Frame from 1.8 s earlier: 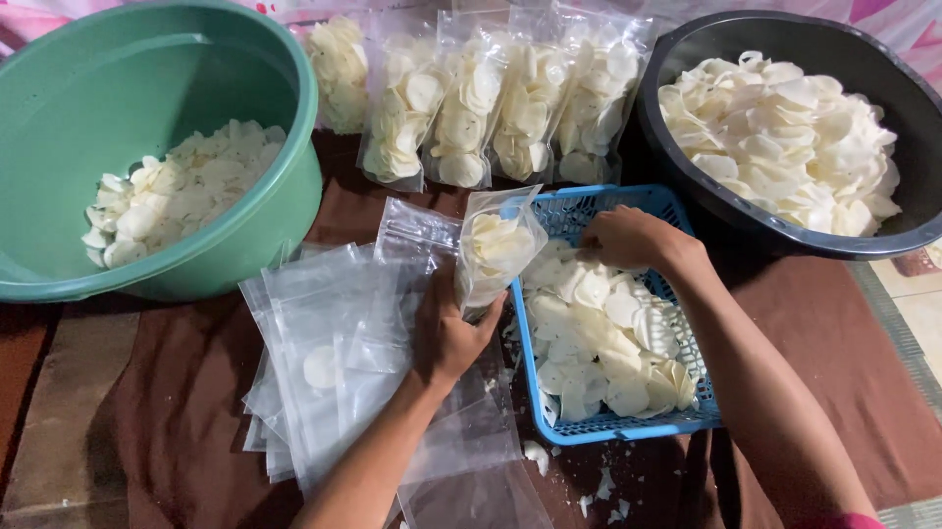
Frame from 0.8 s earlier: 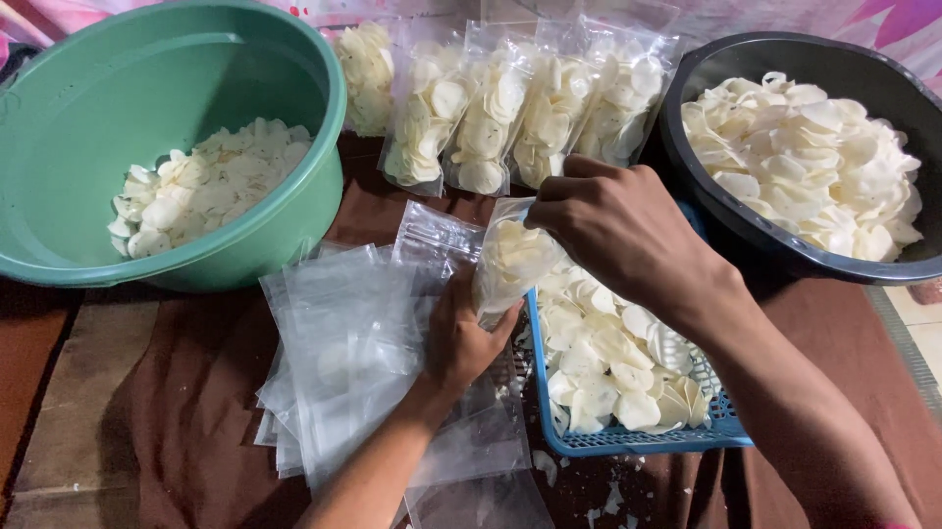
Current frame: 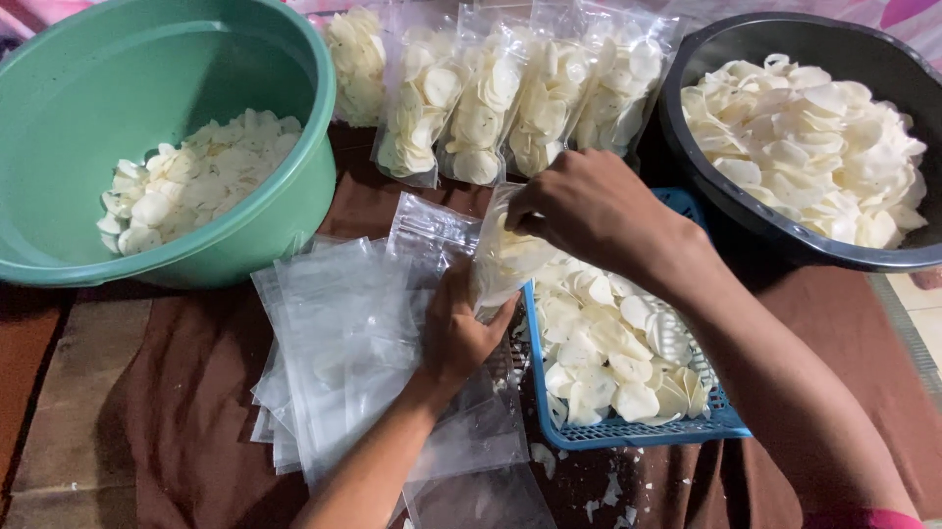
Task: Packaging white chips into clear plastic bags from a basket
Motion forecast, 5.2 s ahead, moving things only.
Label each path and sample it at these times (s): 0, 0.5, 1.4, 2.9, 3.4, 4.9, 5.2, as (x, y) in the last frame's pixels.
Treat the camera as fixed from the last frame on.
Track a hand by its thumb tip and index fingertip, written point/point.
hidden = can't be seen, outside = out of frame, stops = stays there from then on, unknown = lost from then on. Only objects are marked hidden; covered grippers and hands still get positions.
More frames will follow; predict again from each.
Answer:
right hand: (521, 228)/(519, 228) (587, 212)/(589, 219) (532, 222)/(533, 218) (579, 268)/(594, 272) (559, 214)/(542, 207) (645, 234)/(651, 250) (607, 262)/(600, 246)

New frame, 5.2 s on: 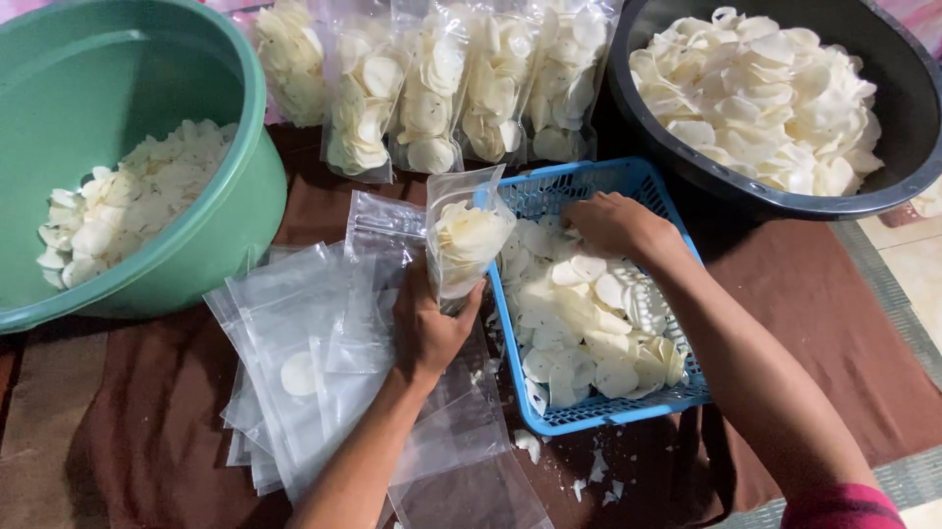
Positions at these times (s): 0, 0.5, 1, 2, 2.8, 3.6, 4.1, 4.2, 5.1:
right hand: (578, 241)/(570, 225) (570, 256)/(568, 241) (570, 175)/(561, 163) (492, 188)/(513, 211) (472, 183)/(453, 181) (561, 194)/(559, 187) (466, 197)/(465, 188) (479, 201)/(441, 194) (574, 304)/(576, 290)

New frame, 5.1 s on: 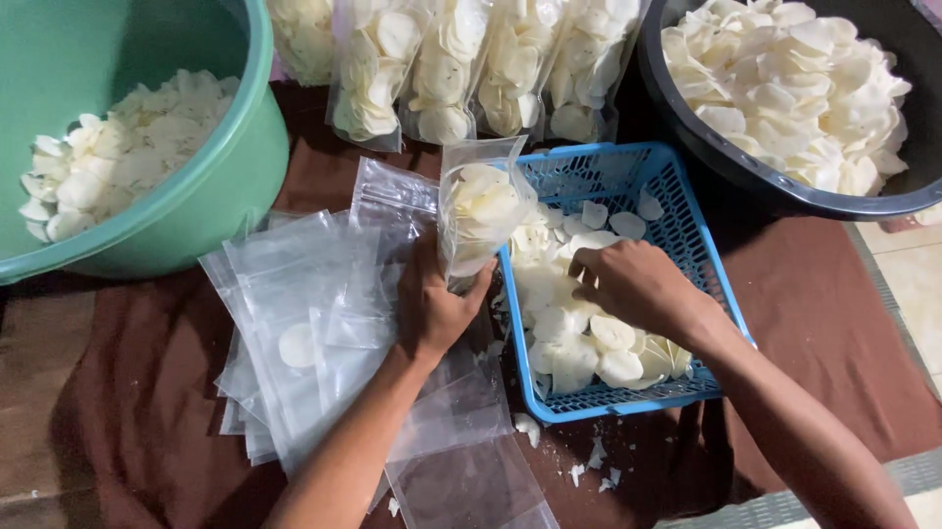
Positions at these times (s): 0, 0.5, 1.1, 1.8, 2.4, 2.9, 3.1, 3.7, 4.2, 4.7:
clear plastic bag partly filled with chips: (481, 207) (482, 212) (480, 227) (482, 212) (484, 217) (486, 220) (485, 220) (484, 224) (482, 229) (471, 230)
white chip: hidden hidden hidden hidden (552, 155) (489, 184) (491, 195) hidden hidden hidden
right hand: (585, 295)/(586, 281) (587, 175)/(577, 162) (502, 188)/(508, 214) (560, 258)/(567, 259) (571, 148)/(568, 135) (531, 174)/(513, 157) (527, 178)/(512, 172) (501, 215)/(507, 191) (496, 236)/(488, 220) (491, 242)/(485, 246)

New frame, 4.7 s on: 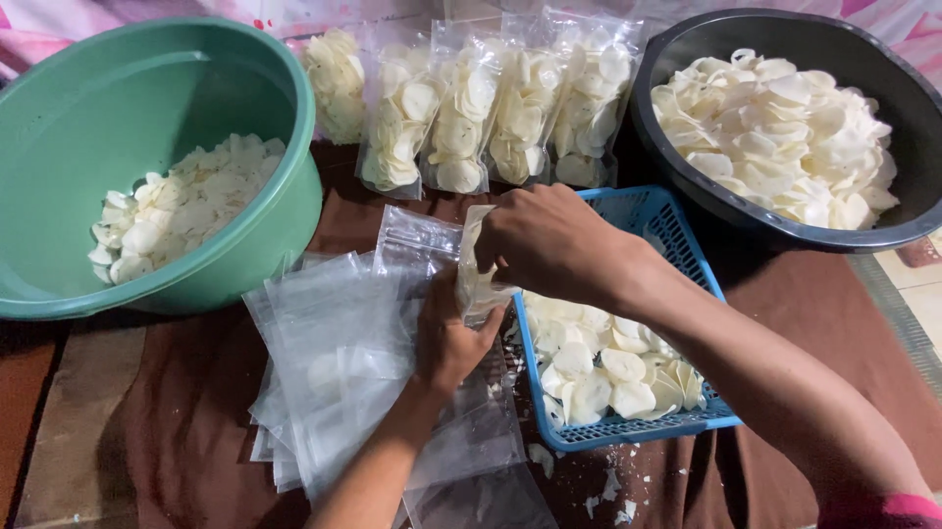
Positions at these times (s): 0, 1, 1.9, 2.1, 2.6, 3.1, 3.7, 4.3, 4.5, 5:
clear plastic bag partly filled with chips: (483, 264) (470, 246) (493, 251) (494, 251) (493, 261) (490, 248) (488, 250) (496, 254) stops
white chip: hidden (566, 240) (556, 179) (509, 217) hidden hidden hidden hidden hidden hidden
right hand: (499, 273)/(494, 277) (559, 263)/(575, 262) (587, 189)/(579, 171) (542, 207)/(526, 197) (513, 254)/(515, 257) (566, 195)/(566, 199) (540, 295)/(555, 276) (526, 231)/(509, 221) (521, 222)/(493, 215) (534, 212)/(502, 204)

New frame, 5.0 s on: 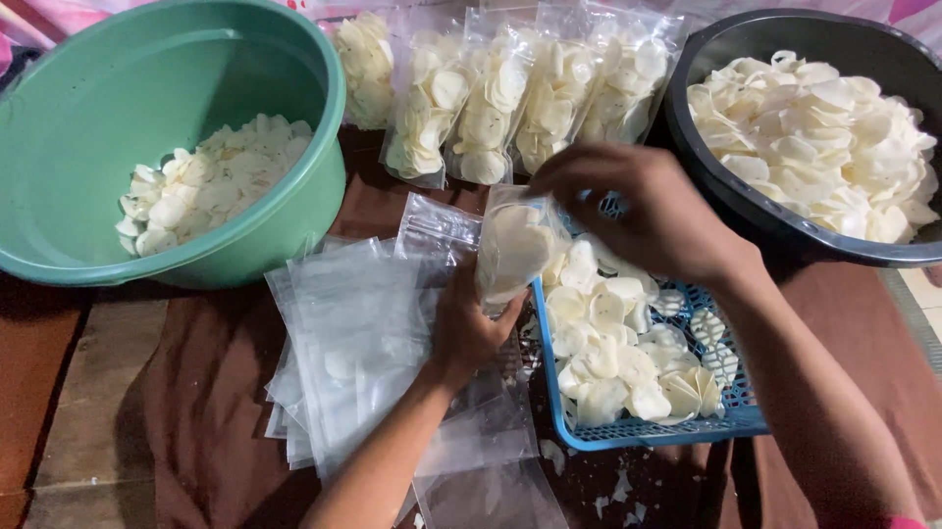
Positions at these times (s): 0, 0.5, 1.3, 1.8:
right hand: (562, 207)/(531, 198) (577, 272)/(579, 265) (534, 218)/(508, 215) (539, 233)/(503, 227)

